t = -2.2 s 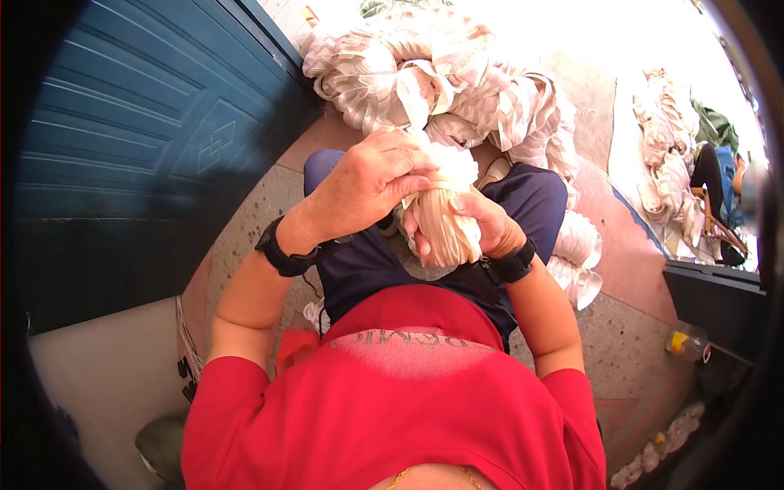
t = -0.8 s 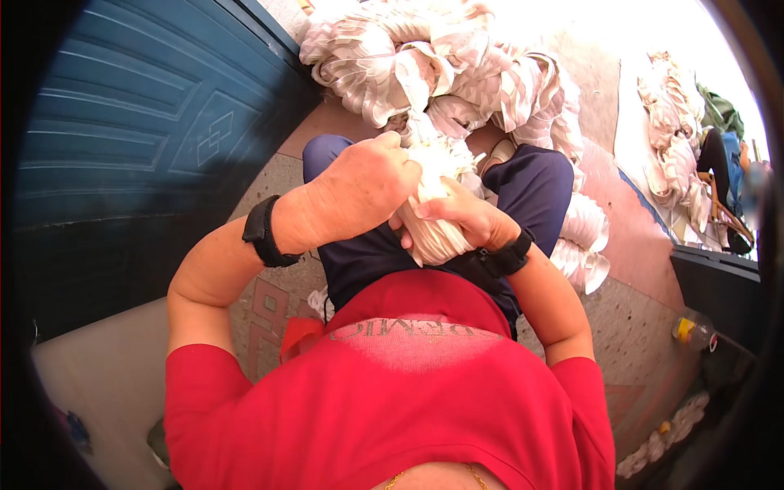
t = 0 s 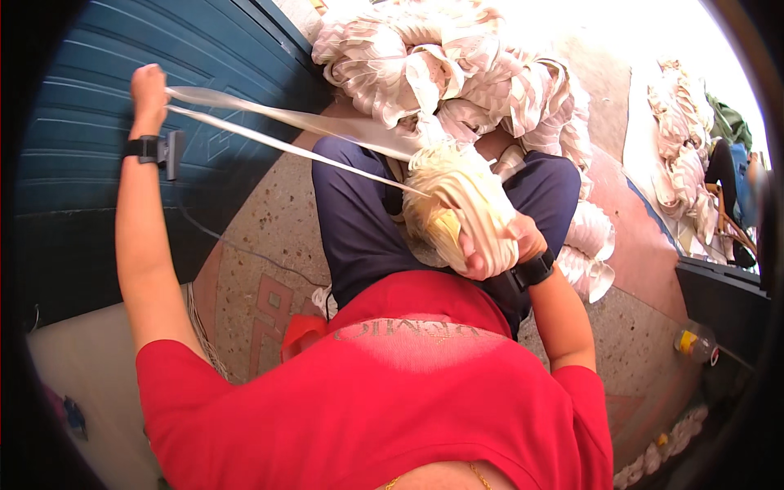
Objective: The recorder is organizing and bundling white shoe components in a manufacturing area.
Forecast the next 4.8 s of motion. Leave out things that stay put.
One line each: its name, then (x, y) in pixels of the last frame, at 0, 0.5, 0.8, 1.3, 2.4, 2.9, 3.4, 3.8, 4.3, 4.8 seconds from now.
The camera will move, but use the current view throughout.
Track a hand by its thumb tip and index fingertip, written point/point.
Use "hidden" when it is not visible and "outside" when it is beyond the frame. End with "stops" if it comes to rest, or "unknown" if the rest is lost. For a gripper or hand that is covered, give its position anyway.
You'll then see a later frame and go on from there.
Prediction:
bundle of cream shoelaces: (459, 206) (460, 204) (499, 148) (530, 117) (576, 80) (584, 101) (590, 118) (587, 114) (611, 76) (602, 106)
single white shoelace: (263, 122) (174, 179) (215, 157) (309, 127) hidden hidden hidden hidden hidden hidden
left hand: (155, 69)/(156, 76) (73, 124)/(74, 136) (211, 131)/(214, 121) outside outside outside outside outside outside (480, 156)/(588, 191)
right hand: (511, 227)/(455, 219) (523, 209)/(470, 218) (608, 159)/(533, 89) (657, 52)/outside unknown

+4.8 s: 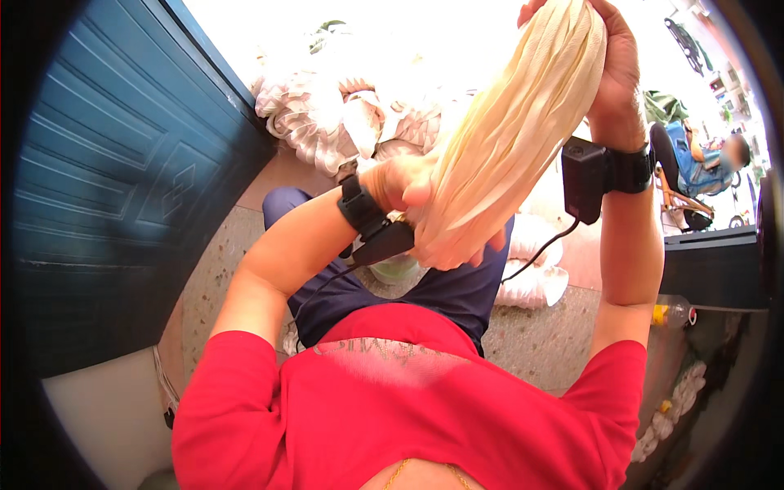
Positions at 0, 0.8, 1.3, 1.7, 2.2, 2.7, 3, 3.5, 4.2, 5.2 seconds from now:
bundle of cream shoelaces: (514, 129) (488, 195) (498, 142) (502, 221) (541, 167) (617, 169) (584, 207) (556, 238) (554, 221) (522, 263)
left hand: (416, 185)/(517, 201) (404, 309)/(459, 286) (386, 214)/(412, 195) (419, 323)/(442, 305) (420, 207)/(453, 180) (568, 154)/(573, 150) (541, 189)/(537, 190) (515, 234)/(516, 234) (519, 203)/(521, 202) (479, 272)/(495, 252)
right hand: outside (606, 37)/(580, 27) (652, 67)/(633, 54) (629, 61)/(606, 53) (711, 134)/(695, 115) (729, 210)/(719, 195) (658, 248)/(651, 230) (547, 276)/(531, 271) (464, 234)/(472, 213) (488, 291)/(504, 250)

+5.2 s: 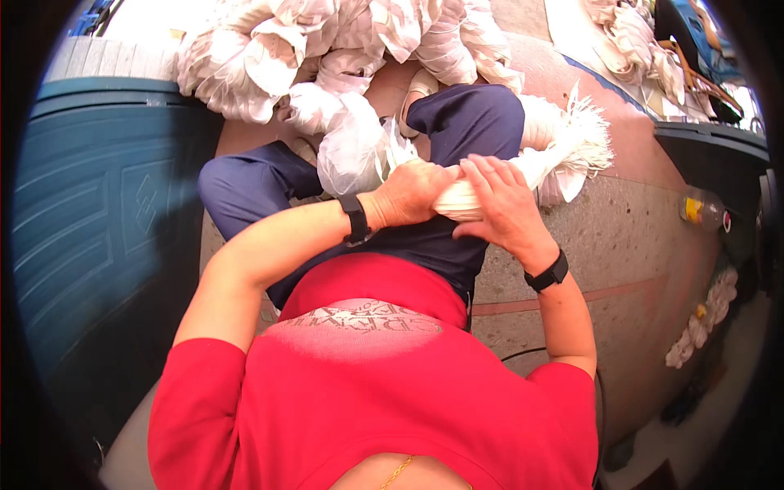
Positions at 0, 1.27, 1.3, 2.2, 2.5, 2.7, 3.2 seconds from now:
bundle of cream shoelaces: (502, 178) (466, 178) (465, 174) (405, 166) stops
stack of white shoe uppers: (251, 61) (251, 61) (251, 61) (251, 61) (279, 68) (276, 70) outside
left hand: (448, 195)/(462, 166) (354, 179)/(357, 154) (352, 175)/(353, 151) (223, 77)/(213, 65) (254, 74)/(224, 63) (244, 81)/(223, 80) outside/(166, 14)
right hand: (461, 221)/(471, 163) (439, 230)/(422, 162) (440, 226)/(423, 155) (304, 23)/(314, 18) (283, 54)/(300, 27) (293, 42)/(296, 34) outside

